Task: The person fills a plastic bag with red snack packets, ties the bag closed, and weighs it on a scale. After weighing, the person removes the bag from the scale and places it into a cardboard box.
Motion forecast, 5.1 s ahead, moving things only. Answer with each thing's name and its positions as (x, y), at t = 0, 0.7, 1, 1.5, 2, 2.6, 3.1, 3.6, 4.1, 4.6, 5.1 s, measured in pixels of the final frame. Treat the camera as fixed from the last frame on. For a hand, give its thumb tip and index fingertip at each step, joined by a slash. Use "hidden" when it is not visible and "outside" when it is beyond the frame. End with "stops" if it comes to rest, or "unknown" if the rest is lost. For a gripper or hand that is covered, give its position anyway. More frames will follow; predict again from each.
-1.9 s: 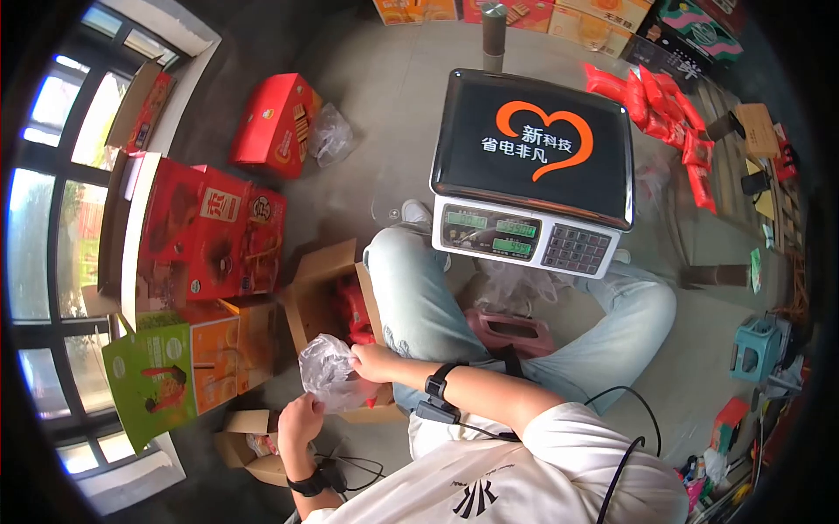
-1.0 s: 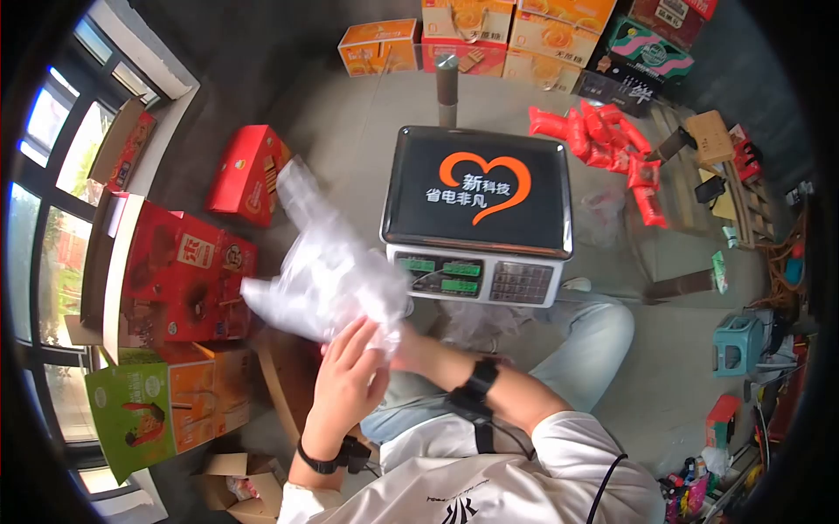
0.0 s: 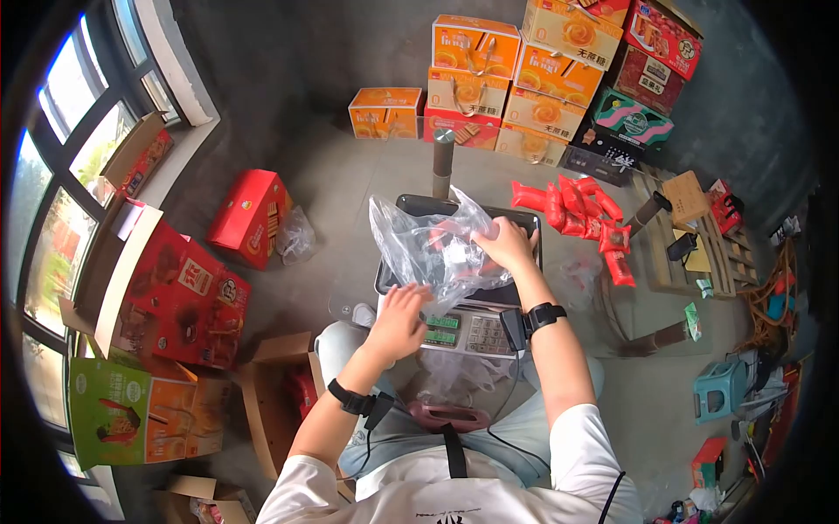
clear plastic bag: (437, 249) (468, 256) (514, 256) (523, 256) (469, 220) (501, 230) (496, 224) (511, 256) (486, 266) (444, 256) (443, 271)
red snack packet: (619, 269) (619, 269) (619, 269) (619, 269) (619, 269) (614, 267) (616, 293) (492, 327) (519, 305) (454, 297) (439, 266)
left hand: (418, 321)/(426, 296) (442, 204)/(410, 200) (504, 207)/(500, 178) (448, 240)/(444, 240) (440, 335)/(436, 327) (443, 322)/(438, 311) (450, 326)/(445, 317) (447, 358)/(442, 353) (438, 358)/(433, 354) (424, 353)/(427, 353) (474, 389)/(480, 378)
right hand: (475, 235)/(497, 222) (483, 323)/(479, 316) (496, 342)/(494, 335) (585, 313)/(596, 288) (626, 286)/(645, 273) (613, 286)/(624, 270) (611, 305)/(612, 310) (517, 352)/(520, 350) (534, 335)/(536, 334) (472, 330)/(471, 323) (462, 316)/(462, 307)

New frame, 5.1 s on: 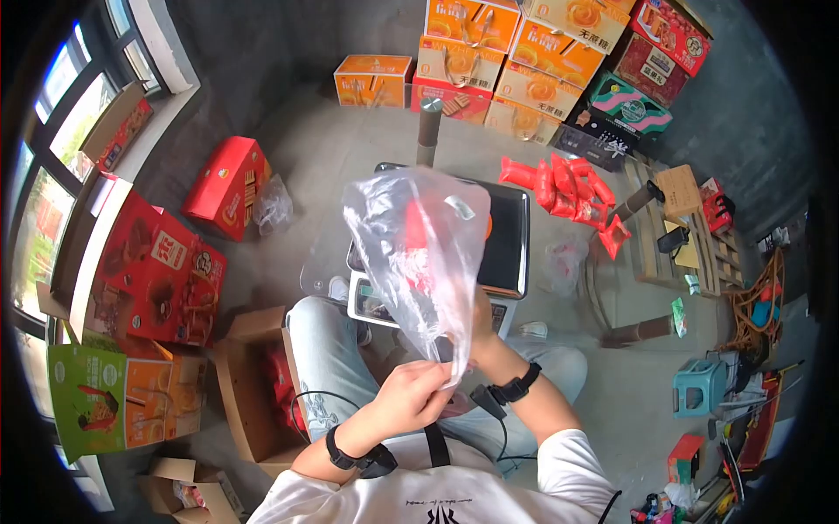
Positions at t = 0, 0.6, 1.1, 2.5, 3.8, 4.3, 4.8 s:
clear plastic bag: (419, 249) (407, 217) (416, 207) (400, 220) (424, 213) (421, 217) (399, 226)
red snack packet: (417, 242) (414, 203) (430, 196) hidden hidden hidden hidden
handful of red snack packets: (551, 183) (551, 183) (554, 178) (395, 220) hidden hidden hidden
red snack packet: (613, 236) (613, 236) (613, 236) (613, 236) (616, 234) (548, 321) (424, 278)
left hand: (450, 383)/(458, 372) (379, 317)/(370, 315) (392, 328)/(383, 325) (384, 336)/(383, 311) (389, 331)/(381, 326) (417, 312)/(420, 309) (421, 346)/(411, 331)
right hand: (439, 298)/(440, 289) (541, 244)/(546, 236) (554, 192)/(562, 169) (452, 286)/(455, 269) (594, 253)/(601, 249) (539, 343)/(550, 340) (424, 303)/(423, 289)

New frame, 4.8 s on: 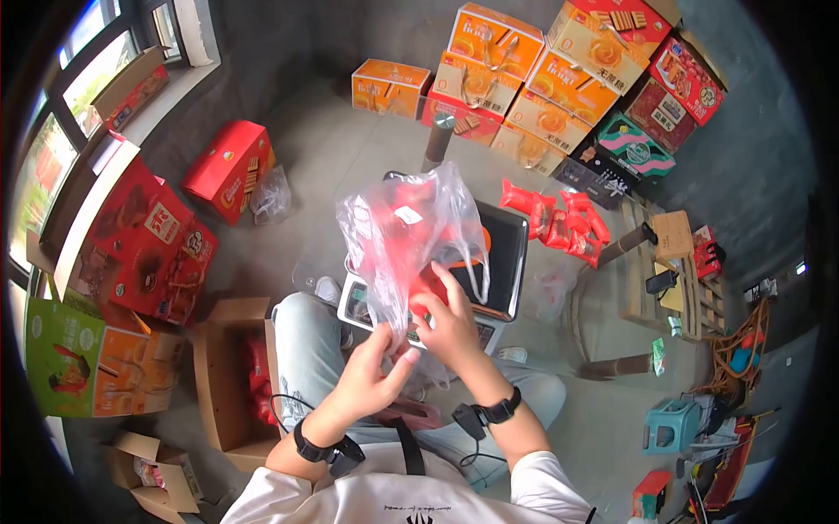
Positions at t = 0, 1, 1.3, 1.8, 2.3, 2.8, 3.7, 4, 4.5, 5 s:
clear plastic bag: (409, 236) (464, 225) (477, 213) (473, 233) (464, 232) (467, 229) (457, 239) (459, 241) (455, 235) (495, 239)
red snack packet: (426, 290) (472, 267) (472, 267) (472, 267) (472, 267) (472, 267) hidden hidden hidden hidden
handful of red snack packets: (549, 225) (549, 225) (549, 225) (549, 225) (543, 219) (538, 274) (453, 333) (467, 258) (460, 280) hidden
left hand: (416, 355)/(408, 339) (457, 296)/(435, 246) (450, 250)/(433, 223) (418, 309)/(414, 313) (404, 303)/(398, 310) (414, 321)/(411, 320) (425, 361)/(440, 324) (423, 370)/(441, 324) (426, 340)/(410, 290) (397, 231)/(389, 178)
right hand: (420, 314)/(422, 300) (511, 292)/(548, 267) (531, 294)/(547, 276) (541, 250)/(560, 247) (529, 221)/(551, 215) (518, 285)/(538, 275) (450, 360)/(459, 313) (442, 283)/(456, 265) (487, 275)/(499, 263) (602, 257)/(617, 241)

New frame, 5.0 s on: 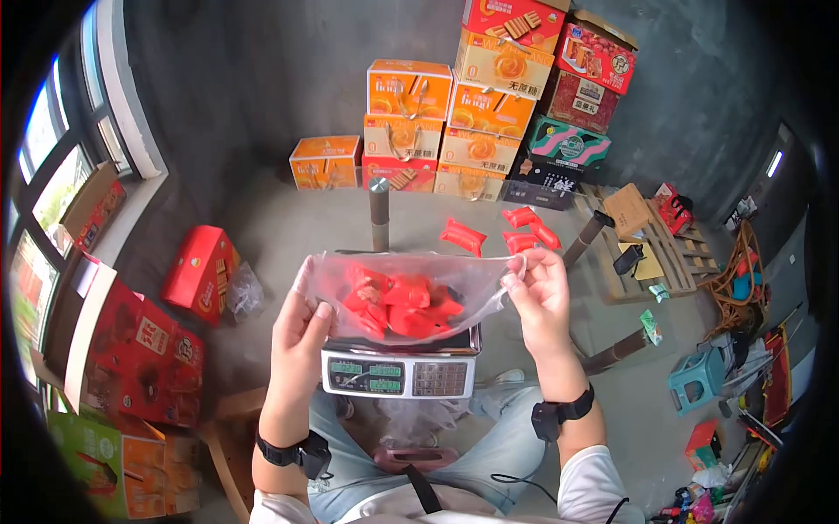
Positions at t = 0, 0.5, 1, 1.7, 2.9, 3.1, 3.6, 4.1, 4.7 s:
clear plastic bag: (406, 297) (421, 339) (405, 309) (402, 315) (408, 318) (407, 317) (409, 319) (409, 318) (403, 315)
left hand: (328, 312)/(313, 271) (313, 309)/(311, 323) (335, 324)/(332, 334) (355, 362)/(355, 355) (395, 360)/(404, 364) (401, 367)/(402, 371) (410, 377)/(404, 379) (413, 377)/(405, 377) (345, 338)/(340, 345)
right hand: (513, 279)/(525, 259) (546, 276)/(547, 270) (504, 328)/(536, 295) (443, 361)/(442, 352) (412, 384)/(409, 373) (416, 382)/(418, 376) (420, 377)/(423, 365) (412, 396)/(414, 385) (454, 350)/(454, 339)

